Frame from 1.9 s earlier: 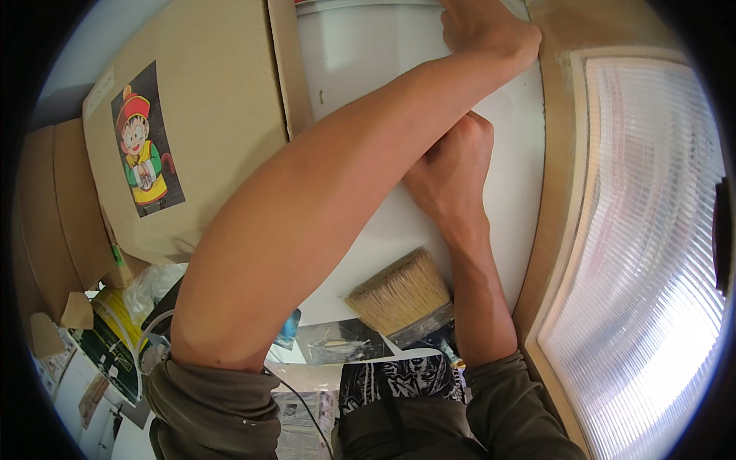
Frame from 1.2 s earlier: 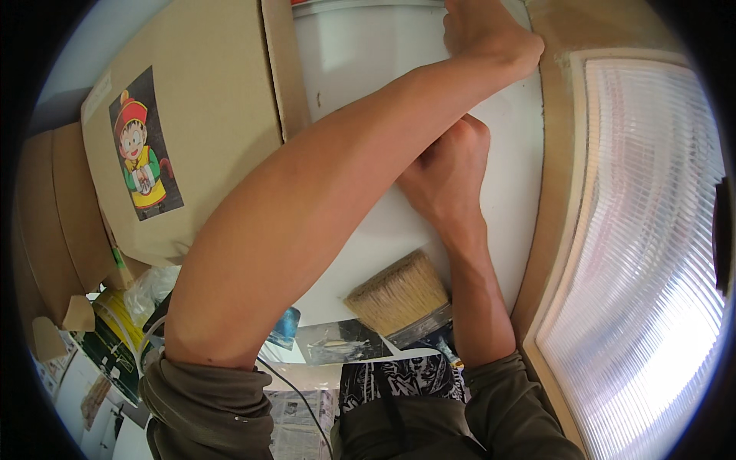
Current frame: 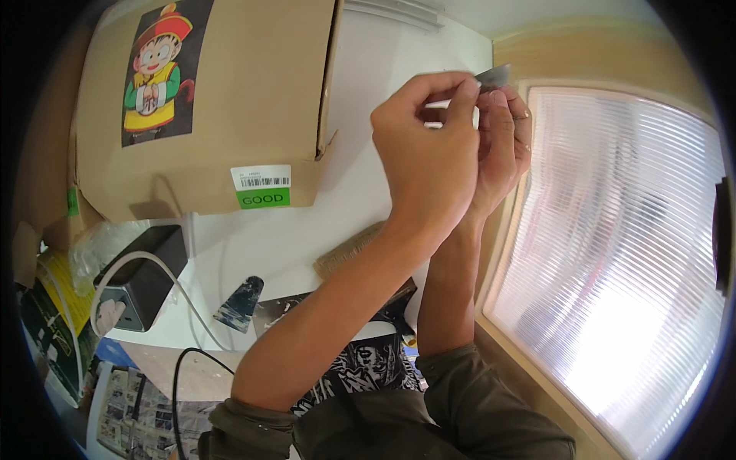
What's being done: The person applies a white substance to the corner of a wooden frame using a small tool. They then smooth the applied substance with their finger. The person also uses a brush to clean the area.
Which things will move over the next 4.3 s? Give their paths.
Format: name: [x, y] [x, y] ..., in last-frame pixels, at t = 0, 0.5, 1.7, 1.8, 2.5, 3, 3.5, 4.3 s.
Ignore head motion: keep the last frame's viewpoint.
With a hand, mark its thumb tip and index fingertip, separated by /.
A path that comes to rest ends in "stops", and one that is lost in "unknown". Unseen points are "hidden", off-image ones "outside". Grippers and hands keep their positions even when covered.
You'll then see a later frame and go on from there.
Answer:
small thin metal scraper blade: [492, 78] [471, 244] [518, 54] [517, 53] [511, 56] stops
left hand: [478, 89]/[473, 83] [457, 252]/[458, 246] [535, 267]/[535, 246] [534, 273]/[537, 256] stops
right hand: [510, 97]/[497, 84] [522, 56]/[519, 55] [521, 50]/[521, 45] [514, 47]/[516, 42] [506, 44]/[510, 44] stops

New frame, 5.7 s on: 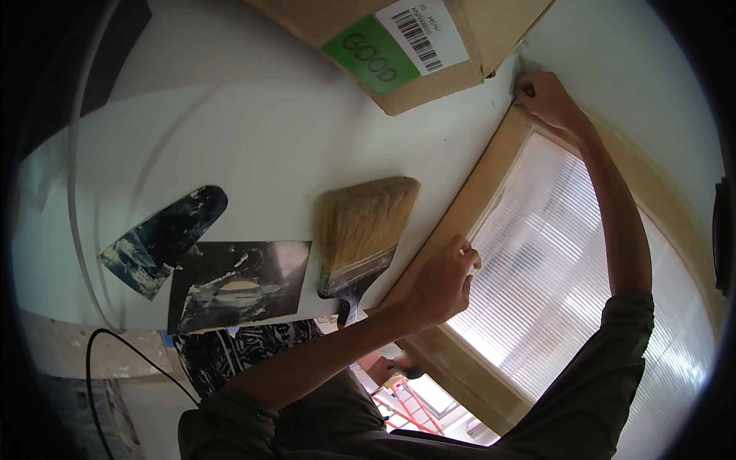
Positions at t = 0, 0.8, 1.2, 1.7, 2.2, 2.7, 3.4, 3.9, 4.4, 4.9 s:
small thin metal scraper blade: [516, 102] [515, 104] [514, 104] [513, 105] [520, 109] [519, 109] [510, 110] stops
left hand: [466, 279]/[475, 267] [465, 279]/[475, 267] [465, 278]/[475, 267] [465, 278]/[473, 268] [462, 277]/[471, 267] [464, 275]/[473, 266] [482, 167]/[481, 167] [472, 253]/[472, 220] [455, 265]/[468, 223] [457, 262]/[469, 223]
right hand: [520, 93]/[523, 93] [519, 96]/[521, 95] [518, 96]/[523, 97] [517, 98]/[521, 99] [518, 100]/[520, 102] [520, 99]/[521, 102] [522, 127]/[517, 129] [508, 105]/[507, 107] [508, 96]/[507, 98] [509, 102]/[511, 104]

